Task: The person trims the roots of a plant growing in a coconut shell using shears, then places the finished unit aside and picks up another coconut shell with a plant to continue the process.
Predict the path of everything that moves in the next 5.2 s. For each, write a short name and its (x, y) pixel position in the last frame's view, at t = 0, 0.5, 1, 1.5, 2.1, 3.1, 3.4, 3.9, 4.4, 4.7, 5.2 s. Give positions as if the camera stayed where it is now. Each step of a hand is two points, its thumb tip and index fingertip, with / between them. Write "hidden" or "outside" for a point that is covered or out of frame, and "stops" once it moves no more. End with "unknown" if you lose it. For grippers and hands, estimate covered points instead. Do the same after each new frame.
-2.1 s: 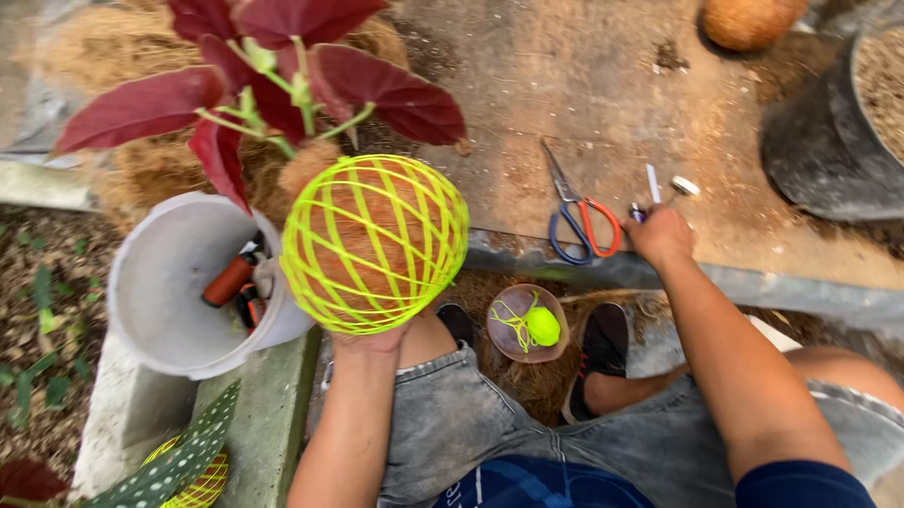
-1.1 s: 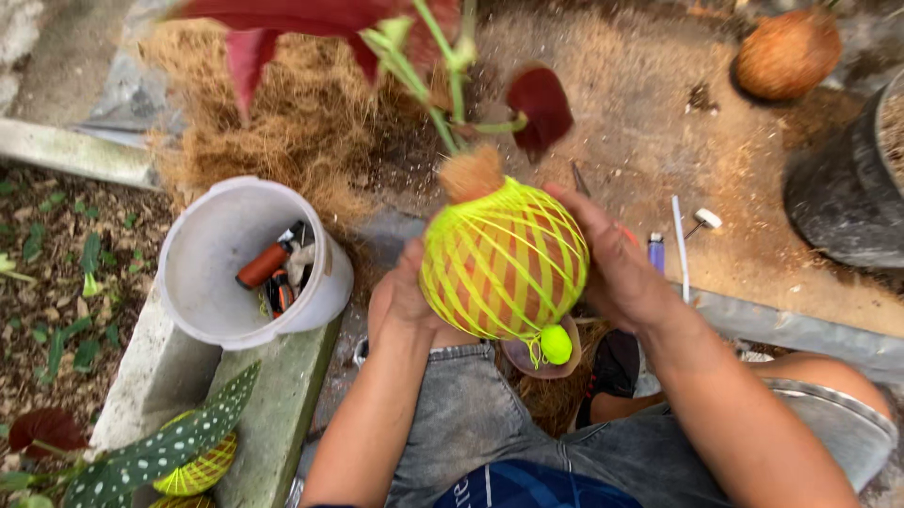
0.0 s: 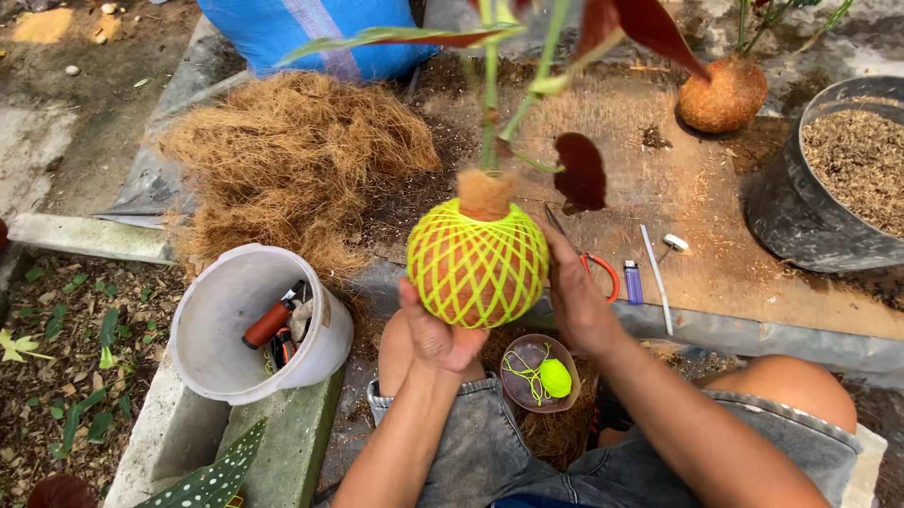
begonia in coir ball wrapped with neon yellow string: (477, 262) (445, 274) (463, 263) (472, 276) (478, 276) (465, 264) (441, 247) (452, 249) (491, 250) (478, 254) (460, 257)
shears with orange and blue handles: (579, 254) (571, 257) (615, 291) (649, 274) (602, 250) (553, 221) (534, 193) (531, 253) (569, 245) (554, 239) (624, 263)
left hand: (402, 287)/(463, 240) (375, 302)/(430, 252) (406, 299)/(448, 250) (446, 334)/(422, 237) (463, 337)/(421, 245) (461, 313)/(405, 247) (445, 294)/(381, 241) (467, 302)/(382, 254) (422, 276)/(465, 233) (415, 288)/(471, 244) (416, 294)/(440, 246)
right hand: (564, 264)/(535, 224) (574, 297)/(599, 272) (615, 333)/(625, 320) (674, 346)/(691, 247) (614, 322)/(661, 234) (567, 278)/(611, 218) (555, 259)/(575, 188) (521, 296)/(523, 261) (551, 285)/(548, 249) (542, 287)/(539, 240) (615, 307)/(642, 257)

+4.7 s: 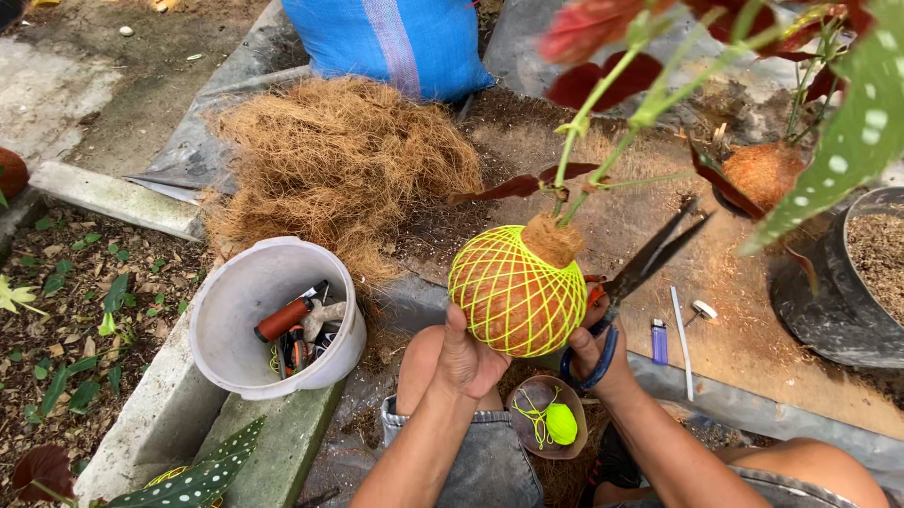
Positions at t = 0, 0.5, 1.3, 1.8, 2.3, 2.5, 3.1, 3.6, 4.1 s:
begonia in coir ball wrapped with neon yellow string: (517, 289) (499, 289) (506, 292) (501, 294) (501, 297) (501, 296) (489, 293) (482, 289) (491, 296)
shears with orange and blue handles: (614, 292) (669, 326) (626, 280) (634, 278) (622, 278) (619, 273) (641, 258) (644, 282) (651, 275)
left hand: (456, 313)/(509, 277) (455, 319)/(476, 273) (467, 321)/(483, 275) (500, 351)/(447, 272) (502, 354)/(443, 276) (503, 357)/(442, 277) (487, 350)/(435, 277) (449, 332)/(460, 280) (437, 329)/(474, 283)
right hand: (578, 334)/(575, 285) (640, 365)/(673, 320) (612, 332)/(661, 292) (613, 338)/(664, 265) (604, 332)/(652, 271) (601, 332)/(651, 263) (617, 316)/(658, 263) (630, 339)/(662, 264) (645, 333)/(683, 260)

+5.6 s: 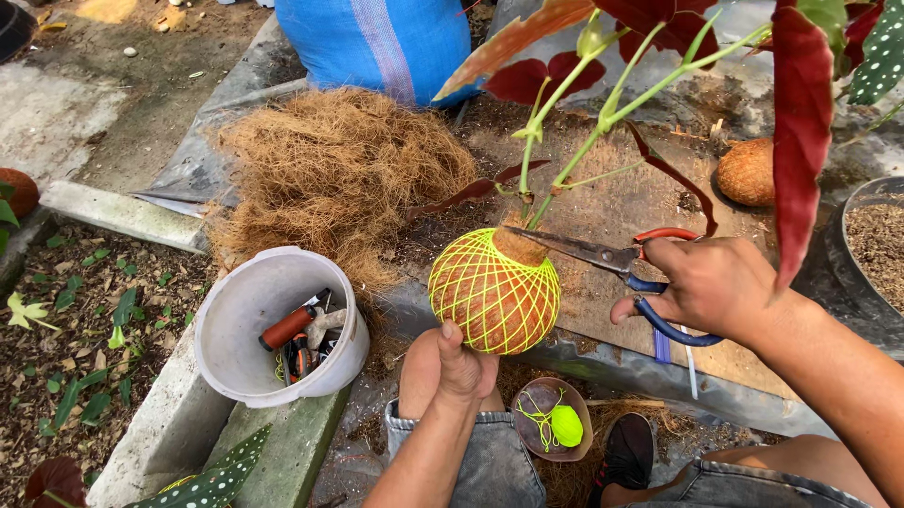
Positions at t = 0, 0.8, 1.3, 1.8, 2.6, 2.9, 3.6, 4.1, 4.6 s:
begonia in coir ball wrapped with neon yellow string: (494, 289) (579, 254) (558, 273) (526, 262) (528, 265) (527, 267) (524, 268) (516, 254) (567, 259)
shears with orange and blue handles: (621, 261) (676, 278) (643, 279) (672, 304) (642, 260) (635, 257) (618, 238) (651, 306) (633, 277)
left hand: (448, 327)/(482, 281) (520, 292)/(520, 240) (496, 270)/(539, 253) (508, 282)/(474, 238) (515, 290)/(472, 243) (522, 296)/(477, 254) (526, 297)/(495, 259) (522, 283)/(458, 247) (509, 272)/(496, 247)
right hand: (619, 319)/(658, 260) (629, 301)/(639, 270) (609, 313)/(613, 279) (655, 347)/(688, 311) (630, 308)/(682, 270) (612, 318)/(684, 256) (603, 297)/(665, 246) (623, 323)/(619, 327) (626, 286)/(588, 266)

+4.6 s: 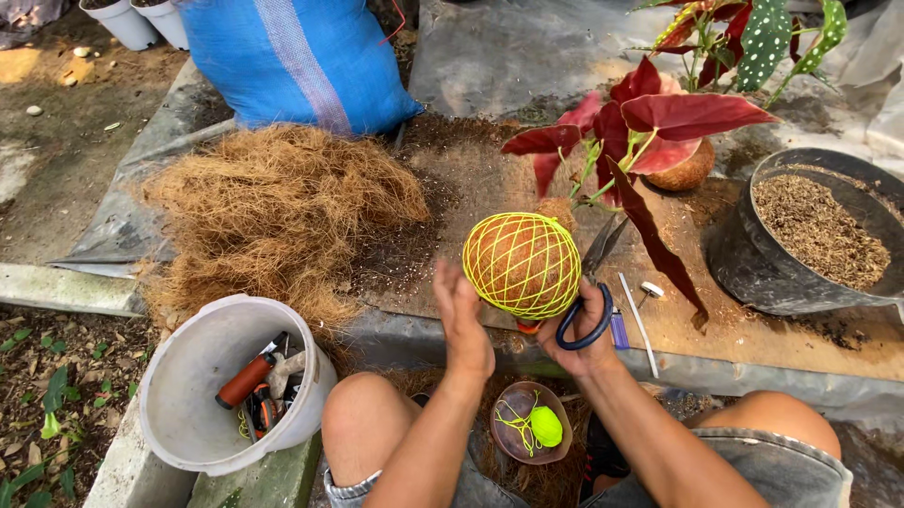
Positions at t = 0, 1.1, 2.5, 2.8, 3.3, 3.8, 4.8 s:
begonia in coir ball wrapped with neon yellow string: (521, 264) (504, 284) (467, 294) (471, 294) (466, 291) (472, 295) (465, 284)
shears with orange and blue handles: (585, 271) (570, 265) (568, 293) (564, 283) (566, 284) (561, 275) (540, 309)
left hand: (467, 285)/(453, 262) (445, 295)/(478, 262) (413, 299)/(447, 269) (423, 301)/(451, 268) (418, 297)/(442, 265) (430, 302)/(440, 257) (447, 322)/(398, 267)
right hand: (580, 280)/(542, 267) (569, 274)/(546, 290) (556, 349)/(584, 279) (548, 345)/(583, 279) (554, 329)/(588, 274) (545, 335)/(577, 277) (509, 340)/(528, 304)

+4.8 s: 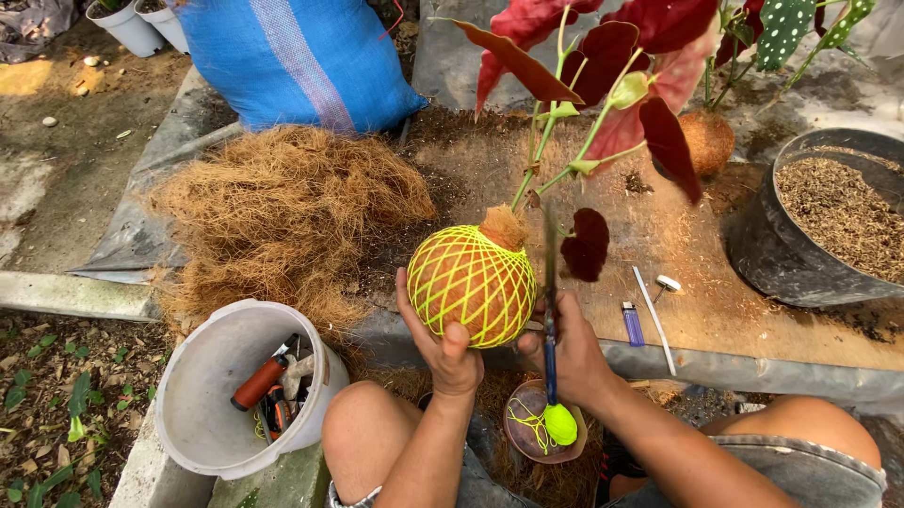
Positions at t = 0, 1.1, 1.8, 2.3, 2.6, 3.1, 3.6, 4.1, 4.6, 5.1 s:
begonia in coir ball wrapped with neon yellow string: (470, 285) (480, 285) (478, 286) (475, 289) (480, 289) (471, 285) (477, 286) (502, 292) (479, 285) (488, 288)
shears with orange and blue handles: (549, 308) (600, 278) (580, 272) (585, 281) (585, 268) (596, 263) (556, 299) (581, 279) (625, 271) (611, 267)
left hand: (452, 327)/(403, 268) (443, 313)/(446, 259) (449, 320)/(429, 251) (449, 322)/(422, 255) (458, 327)/(422, 253) (450, 324)/(414, 257) (474, 339)/(393, 279) (450, 311)/(475, 266) (456, 321)/(441, 267) (466, 324)/(446, 269)
right hand: (518, 340)/(538, 302) (585, 331)/(618, 281) (560, 330)/(604, 264) (570, 332)/(613, 284) (566, 327)/(614, 263) (584, 316)/(628, 283) (527, 330)/(549, 302) (551, 333)/(560, 284) (615, 331)/(647, 262) (602, 322)/(646, 261)

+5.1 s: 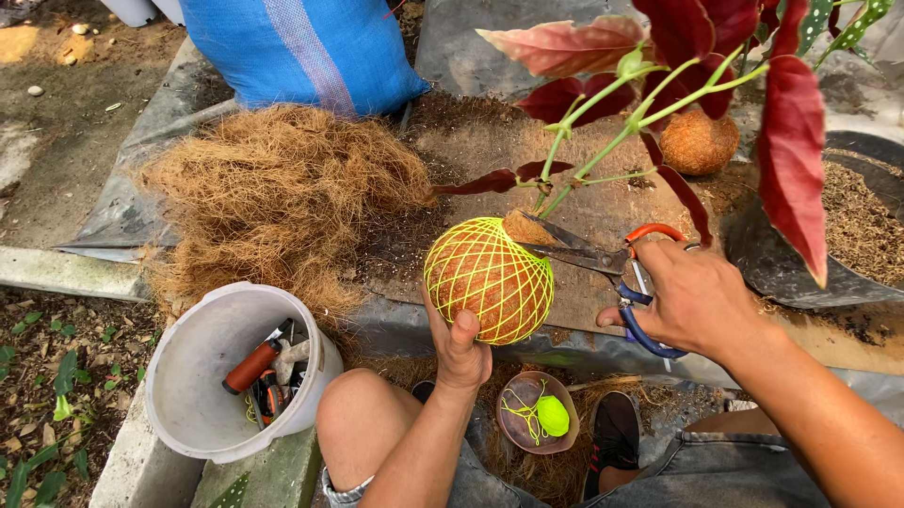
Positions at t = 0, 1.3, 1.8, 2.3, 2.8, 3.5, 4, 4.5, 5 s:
begonia in coir ball wrapped with neon yellow string: (489, 279) (480, 278) (478, 283) (476, 283) (473, 281) (484, 278) (493, 281) (486, 279) (464, 279)
shears with orange and blue handles: (613, 262) (603, 255) (599, 255) (603, 258) (600, 253) (627, 264) (635, 261) (623, 258) (599, 256)
left hand: (467, 316)/(447, 259) (465, 321)/(434, 258) (491, 339)/(409, 269) (484, 340)/(407, 268) (452, 331)/(433, 263) (420, 305)/(457, 259) (432, 301)/(470, 258) (441, 315)/(461, 262) (468, 338)/(397, 272)
right hand: (601, 317)/(648, 258) (592, 311)/(637, 262) (588, 321)/(641, 244) (594, 316)/(636, 249) (586, 311)/(634, 242) (621, 323)/(640, 268) (647, 315)/(667, 244) (624, 318)/(658, 244) (588, 319)/(645, 246)

